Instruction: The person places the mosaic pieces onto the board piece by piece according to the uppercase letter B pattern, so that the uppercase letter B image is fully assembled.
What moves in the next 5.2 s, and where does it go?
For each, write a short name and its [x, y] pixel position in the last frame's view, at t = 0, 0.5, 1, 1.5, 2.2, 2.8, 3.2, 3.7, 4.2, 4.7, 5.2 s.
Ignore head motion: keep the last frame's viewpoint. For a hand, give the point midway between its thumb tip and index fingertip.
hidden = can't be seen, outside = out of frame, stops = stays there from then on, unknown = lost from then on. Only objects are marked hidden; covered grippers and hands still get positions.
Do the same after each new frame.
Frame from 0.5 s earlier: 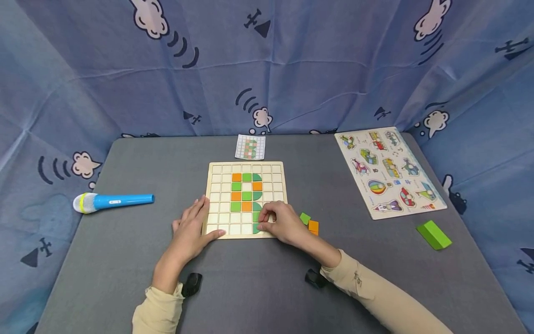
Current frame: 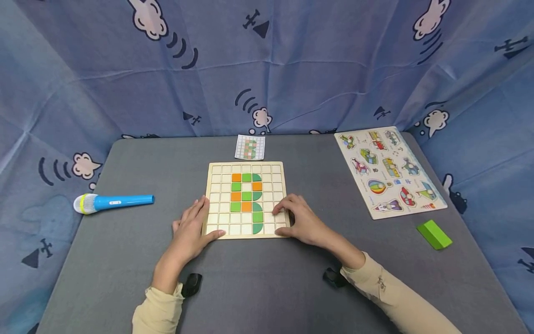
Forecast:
orange square tile: [314, 225] [314, 225] [318, 215] [290, 209] [251, 223] [246, 229] stops
orange square tile: [324, 232] [324, 232] [324, 232] [324, 232] [324, 232] [324, 232] [324, 232] [324, 232] [324, 232] [322, 230] [309, 238]
right hand: [284, 223] [311, 222] [322, 218] [296, 209] [260, 223] [255, 227] [259, 227] [299, 221] [324, 228] [325, 232] [313, 238]

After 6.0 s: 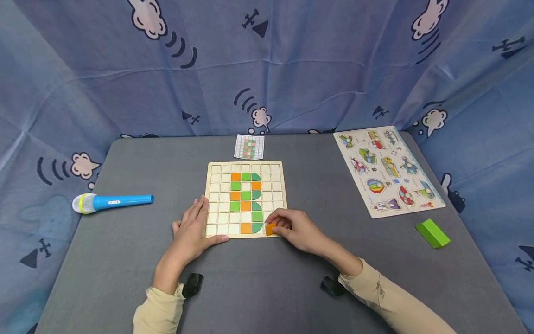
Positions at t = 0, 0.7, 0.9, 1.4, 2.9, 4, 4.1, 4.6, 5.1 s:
orange square tile: [271, 229] [238, 216] [235, 216] stops
green square tile: [300, 217] [300, 217] [300, 217] [300, 217] [300, 217] [256, 213] [251, 214] [237, 223] [234, 229]
right hand: [278, 227] [249, 216] [246, 216] [245, 215] [310, 217] [263, 212] [260, 214] [247, 222] [245, 225]

